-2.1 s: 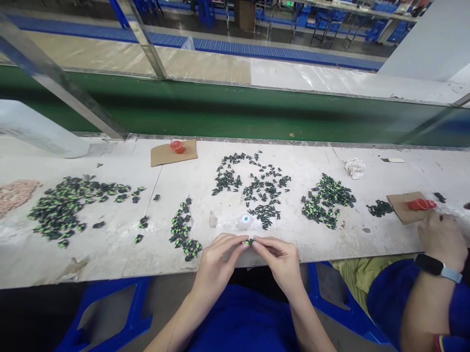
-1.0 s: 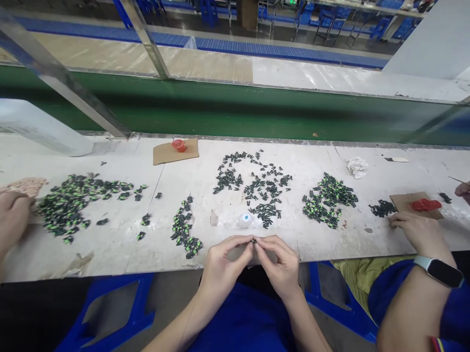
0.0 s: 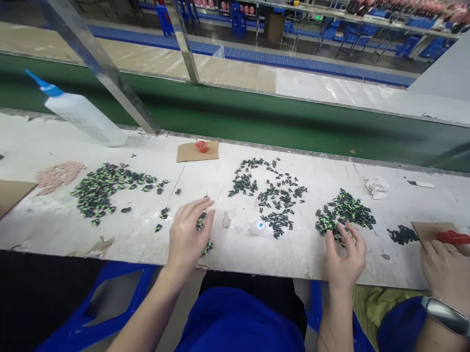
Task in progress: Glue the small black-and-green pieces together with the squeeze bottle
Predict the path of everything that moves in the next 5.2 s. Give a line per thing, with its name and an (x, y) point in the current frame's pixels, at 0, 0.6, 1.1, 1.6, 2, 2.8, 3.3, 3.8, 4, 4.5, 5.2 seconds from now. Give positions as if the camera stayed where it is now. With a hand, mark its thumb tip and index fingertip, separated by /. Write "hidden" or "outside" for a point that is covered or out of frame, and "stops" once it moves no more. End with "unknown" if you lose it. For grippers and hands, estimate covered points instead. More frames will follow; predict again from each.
small squeeze glue bottle with blue tip: (257, 228) (268, 238) (291, 243) (283, 241) (279, 241) (277, 241) (278, 241) (279, 241) (278, 241) (294, 240) (261, 232)
small black-and-green piece: hidden (224, 206) (250, 237) (249, 239) (249, 238) (249, 238) (249, 238) (249, 239) (249, 238) (249, 238) (235, 234)
left hand: (214, 214)/(217, 206) (226, 208)/(227, 207) (247, 241)/(253, 235) (246, 239)/(247, 226) (246, 239)/(247, 227) (246, 239)/(247, 226) (246, 239)/(248, 225) (246, 239)/(248, 226) (246, 239)/(248, 226) (245, 239)/(248, 225) (231, 236)/(233, 234)
right hand: (328, 232)/(331, 225) (257, 239)/(267, 235) (287, 245)/(290, 241) (278, 239)/(282, 242) (275, 240)/(280, 244) (274, 239)/(279, 243) (274, 239)/(278, 244) (275, 239)/(280, 244) (274, 239)/(279, 244) (289, 239)/(292, 242) (284, 238)/(291, 228)

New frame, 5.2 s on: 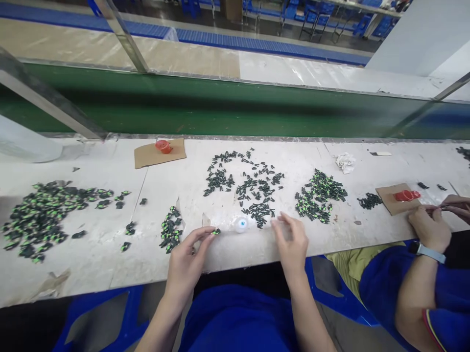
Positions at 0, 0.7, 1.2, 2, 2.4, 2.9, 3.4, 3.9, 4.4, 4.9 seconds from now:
small squeeze glue bottle with blue tip: (241, 225) (241, 225) (241, 225) (241, 225) (241, 225) (241, 225) (241, 225) (262, 224) (260, 226) (256, 225)
small black-and-green piece: (216, 232) (240, 247) (242, 247) (248, 246) (251, 252) (281, 235) hidden hidden hidden hidden
tiny black piece: hidden (262, 236) (245, 246) hidden hidden hidden hidden hidden hidden hidden
left hand: (212, 235)/(214, 232) (237, 249)/(242, 245) (239, 249)/(245, 246) (245, 252)/(247, 243) (248, 257)/(251, 252) (255, 264)/(257, 241) (179, 220)/(178, 218) (224, 228)/(230, 230) stops
right hand: (267, 225)/(272, 214) (270, 236)/(261, 233) (251, 247)/(243, 247) (254, 252)/(249, 245) (257, 255)/(252, 246) (286, 237)/(281, 235) (249, 235)/(257, 210) (253, 234)/(260, 226) (258, 223)/(260, 230) (254, 222)/(255, 230)

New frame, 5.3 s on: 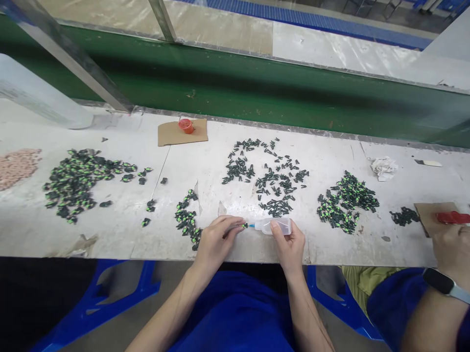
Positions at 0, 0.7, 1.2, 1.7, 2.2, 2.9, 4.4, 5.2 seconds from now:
small squeeze glue bottle with blue tip: (275, 226) (275, 227) (283, 229) (249, 227) (245, 227) stops
small black-and-green piece: (245, 225) (244, 225) (245, 225) (213, 215) (203, 226) (260, 252) (270, 256) (274, 259)
left hand: (240, 224)/(245, 223) (240, 224)/(244, 223) (240, 225)/(244, 221) (212, 219)/(213, 217) (198, 231)/(200, 226) (252, 256)/(265, 251) (267, 262)/(272, 254) (275, 263)/(281, 261)
right hand: (272, 222)/(272, 231) (274, 222)/(273, 231) (284, 223)/(282, 231) (238, 236)/(260, 234) (295, 211)/(293, 209) (278, 252)/(267, 246) (273, 262)/(281, 241) (275, 263)/(280, 252)

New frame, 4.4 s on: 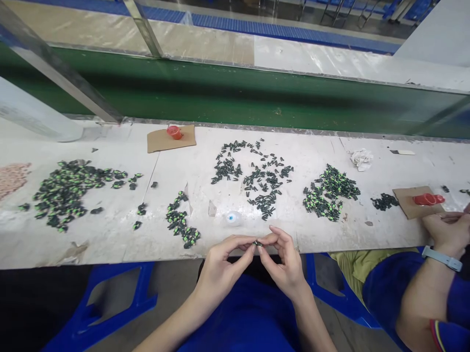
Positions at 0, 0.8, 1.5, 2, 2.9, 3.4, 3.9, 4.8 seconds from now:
small squeeze glue bottle with blue tip: (232, 218) (232, 218) (232, 218) (246, 224) (266, 220) (265, 219) (265, 219) (269, 220)
small black-and-green piece: hidden hidden (183, 196) (202, 206) (237, 225) stops
left hand: (254, 248)/(260, 242) (262, 248)/(268, 247) (177, 198)/(188, 195) unknown
right hand: (261, 249)/(267, 228) (264, 251)/(268, 240) (290, 213)/(297, 202) (239, 228)/(245, 220) (264, 217)/(267, 222) (262, 217)/(266, 223) (263, 216)/(266, 224) (267, 217)/(272, 224)

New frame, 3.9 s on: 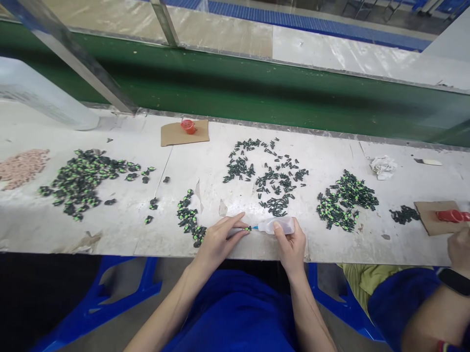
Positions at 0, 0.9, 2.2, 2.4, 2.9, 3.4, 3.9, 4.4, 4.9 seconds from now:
small squeeze glue bottle with blue tip: (278, 226) (282, 228) (258, 220) stops
small black-and-green piece: (248, 228) (248, 227) (238, 240) (251, 244) (260, 247) (264, 246) (265, 249) (287, 235) hidden
tiny black piece: hidden hidden (297, 201) (303, 221) (263, 244) hidden hidden hidden hidden
left hand: (247, 230)/(249, 213) (246, 229)/(249, 213) (238, 241)/(238, 241) (249, 246)/(250, 245) (256, 251)/(266, 248) (261, 251)/(267, 246) (262, 253)/(266, 251) (256, 248)/(252, 231) (191, 188)/(190, 186)
right hand: (275, 223)/(278, 230) (280, 224)/(284, 231) (298, 202)/(296, 204) (302, 223)/(300, 216) (266, 249)/(262, 246) (269, 250)/(268, 242) (270, 255)/(274, 242) (294, 240)/(292, 237) (268, 230)/(281, 206)

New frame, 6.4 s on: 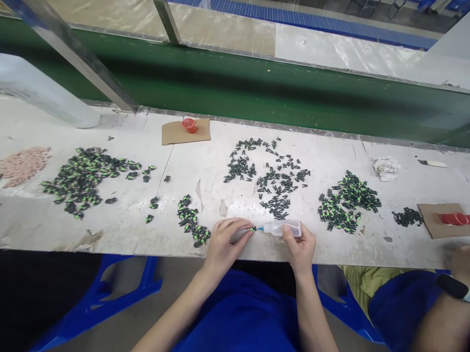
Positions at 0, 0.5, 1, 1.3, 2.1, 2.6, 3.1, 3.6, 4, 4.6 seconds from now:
small squeeze glue bottle with blue tip: (284, 229) (284, 228) (283, 228) (285, 228) (283, 226) (265, 228) stops
small black-and-green piece: (253, 229) (253, 229) (253, 229) (253, 229) (253, 229) (230, 227) (249, 241) (260, 251) stops
tiny black piece: hidden hidden hidden hidden hidden hidden (291, 219) (263, 250) hidden hidden
left hand: (250, 230)/(252, 227) (250, 230)/(253, 227) (251, 230)/(252, 227) (250, 230)/(252, 227) (250, 230)/(254, 224) (227, 231)/(229, 227) (244, 245)/(250, 241) (257, 255)/(267, 251) (255, 254)/(262, 251) (253, 251)/(264, 250)
right hand: (283, 225)/(281, 233) (282, 225)/(282, 233) (282, 224)/(282, 234) (284, 224)/(284, 234) (274, 233)/(290, 225) (289, 226)/(285, 214) (293, 223)/(287, 224) (268, 255)/(257, 249) (266, 256)/(253, 250) (263, 257)/(259, 254)

